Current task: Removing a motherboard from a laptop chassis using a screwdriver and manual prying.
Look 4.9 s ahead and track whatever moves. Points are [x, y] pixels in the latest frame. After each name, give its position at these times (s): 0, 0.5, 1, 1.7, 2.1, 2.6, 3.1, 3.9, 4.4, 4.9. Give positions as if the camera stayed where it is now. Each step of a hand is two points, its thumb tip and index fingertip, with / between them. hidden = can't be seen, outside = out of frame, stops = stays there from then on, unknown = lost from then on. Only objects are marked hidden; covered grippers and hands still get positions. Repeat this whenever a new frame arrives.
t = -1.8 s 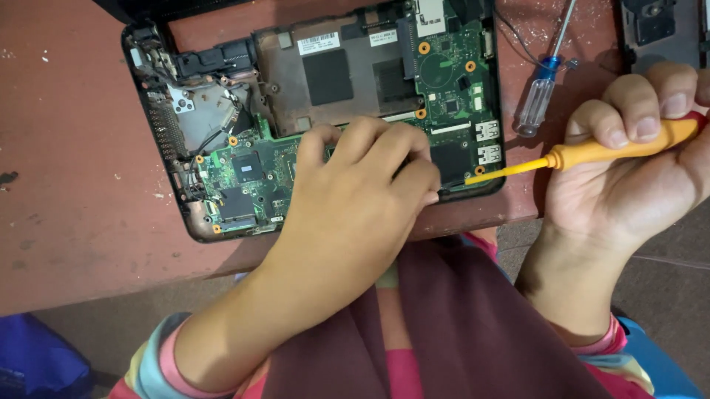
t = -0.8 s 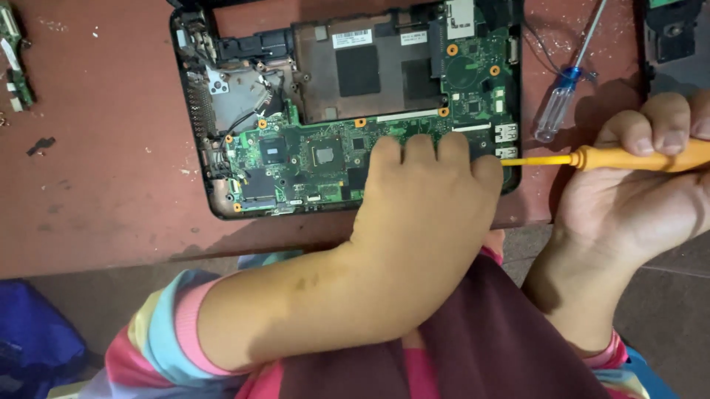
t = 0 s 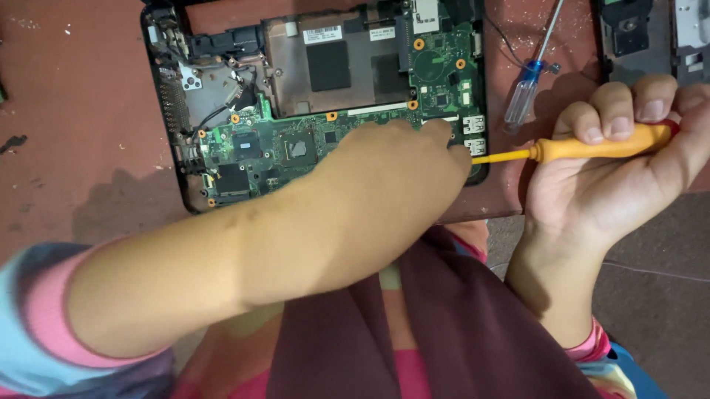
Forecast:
yellow screwdriver with red cap: [579, 147] [574, 149] [573, 150] [570, 152] [571, 153] [583, 145] [685, 263] [508, 200] [495, 198] [646, 210]
small black plastic piece: hidden hidden hidden hidden hidden [404, 194] [411, 193] [421, 192] [422, 187] [419, 181]
left hand: [432, 187]/[439, 171] [421, 190]/[404, 187] [412, 175]/[401, 170] [411, 203]/[403, 198] [398, 211]/[410, 194] [381, 212]/[387, 181] [380, 214]/[390, 192] [389, 203]/[394, 180] [389, 199]/[393, 176] [389, 196]/[394, 177]
right hand: [705, 119]/[691, 111] [708, 115]/[693, 104] [706, 115]/[688, 108] [699, 115]/[686, 106] outside/[696, 103] outside/[697, 102] outside [463, 194]/[468, 178] [470, 180]/[476, 173] [478, 192]/[459, 173]

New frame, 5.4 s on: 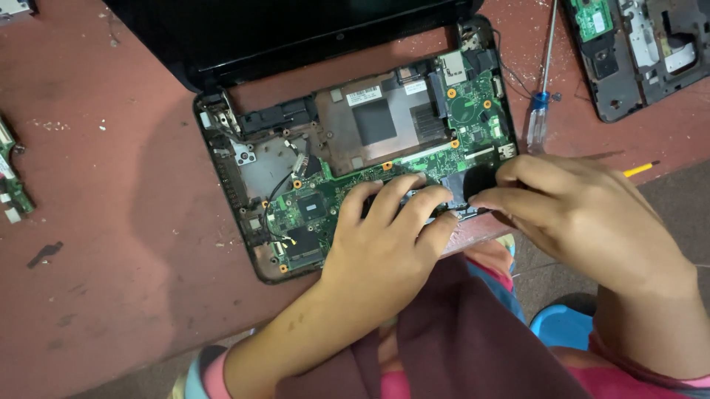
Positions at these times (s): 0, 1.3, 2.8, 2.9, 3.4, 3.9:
yellow screwdriver with red cap: [635, 171] [624, 184] [516, 221] [514, 221] [515, 218] [571, 196]
small black plastic piece: [463, 207] [463, 208] hidden hidden [41, 234] [77, 218]
left hand: [443, 227]/[449, 207] [439, 229]/[447, 207] [307, 236]/[318, 222] [164, 234]/[161, 227] outside [265, 186]/[252, 139]
right hand: [512, 209]/[490, 197] [503, 211]/[490, 189] [482, 209]/[495, 186] [480, 210]/[493, 186] [480, 204]/[493, 182] [510, 188]/[547, 148]

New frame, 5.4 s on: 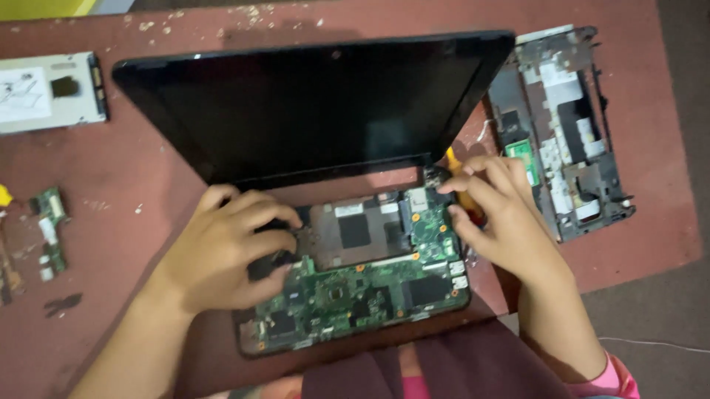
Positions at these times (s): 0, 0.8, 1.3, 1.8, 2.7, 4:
yellow screwdriver with red cap: [463, 188] [441, 199] stops
open black laptop chassis: [344, 246] [332, 264] [333, 256] [334, 256] [340, 259] [345, 255]
left hand: [281, 269]/[285, 254] [276, 308]/[269, 282] [253, 285]/[260, 287] [268, 322]/[254, 303] [268, 304]/[250, 305] [266, 305]/[264, 297]
right hand: [455, 215]/[444, 190] [441, 216]/[434, 203] [320, 281]/[300, 256] [313, 330]/[303, 259] [452, 193]/[453, 178] [454, 185]/[444, 180]

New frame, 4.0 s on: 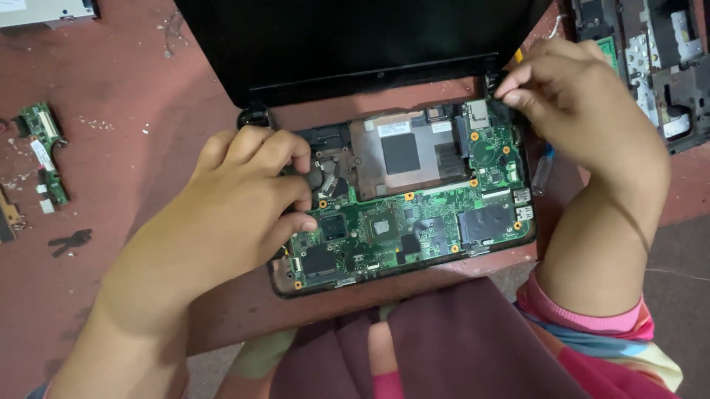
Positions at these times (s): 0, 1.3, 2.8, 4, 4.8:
left hand: [307, 223]/[303, 215] [293, 221]/[292, 205] [307, 277]/[301, 197] [307, 286]/[299, 198] [307, 283]/[296, 207]
right hand: [518, 102]/[509, 95] [522, 103]/[503, 81] [476, 244]/[494, 243] [477, 245]/[506, 261] [478, 243]/[516, 255]

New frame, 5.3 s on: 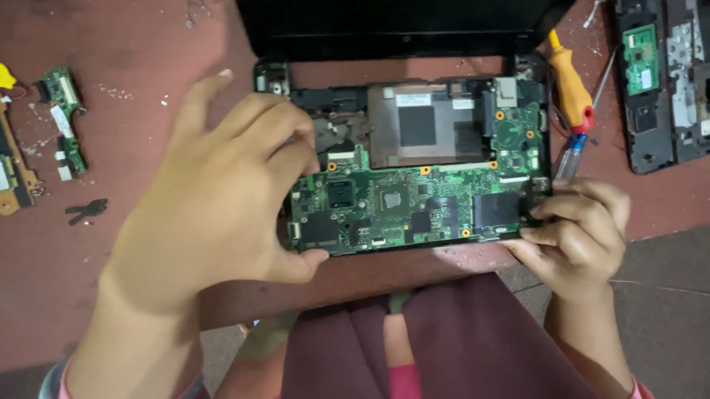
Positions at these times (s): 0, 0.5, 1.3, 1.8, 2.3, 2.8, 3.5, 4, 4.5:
open black laptop chassis: [406, 147] [406, 149] [408, 151] [398, 148] [400, 141] [399, 143] [397, 149] [385, 146] [387, 149]
green motherboard: [424, 197] [426, 197] [427, 198] [407, 195] [397, 190] [399, 191] [402, 198] [439, 214] [431, 205]
left hand: [317, 249]/[310, 165] [344, 252]/[316, 167] [338, 193]/[316, 174] [338, 188]/[273, 191] [293, 185]/[273, 191] [293, 181]/[271, 184] [295, 183]/[270, 178] [494, 132]/[483, 85] [482, 107]/[491, 81]
right hand: [494, 227]/[537, 241] [497, 224]/[540, 241] [492, 233]/[534, 241] [500, 236]/[528, 235] [495, 237]/[522, 240] [494, 240]/[520, 246] [496, 241]/[524, 247] [498, 257]/[522, 228] [469, 262]/[519, 199]

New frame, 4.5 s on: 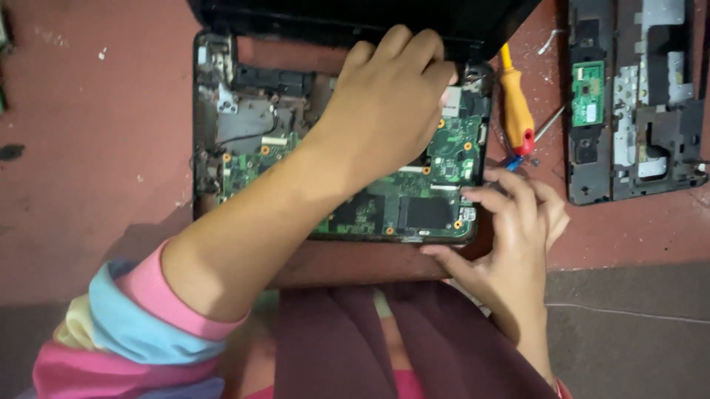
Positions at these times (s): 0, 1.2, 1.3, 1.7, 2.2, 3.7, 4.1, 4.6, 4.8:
green motherboard: [383, 194] [398, 195] [404, 194] [394, 194] [392, 194] [369, 183] [370, 179] [363, 183] [363, 183]
left hand: [433, 99]/[441, 73] [435, 120]/[409, 83] [434, 115]/[408, 76] [436, 113]/[428, 71] [426, 112]/[422, 69] [358, 241]/[362, 144] [360, 241]/[365, 147] [362, 224]/[278, 106] [347, 214]/[259, 126]
right hand: [413, 252]/[464, 193] [418, 236]/[465, 216] [420, 236]/[468, 217] [417, 239]/[466, 207] [417, 245]/[477, 214] [473, 165]/[491, 141] [482, 159]/[493, 134] stops

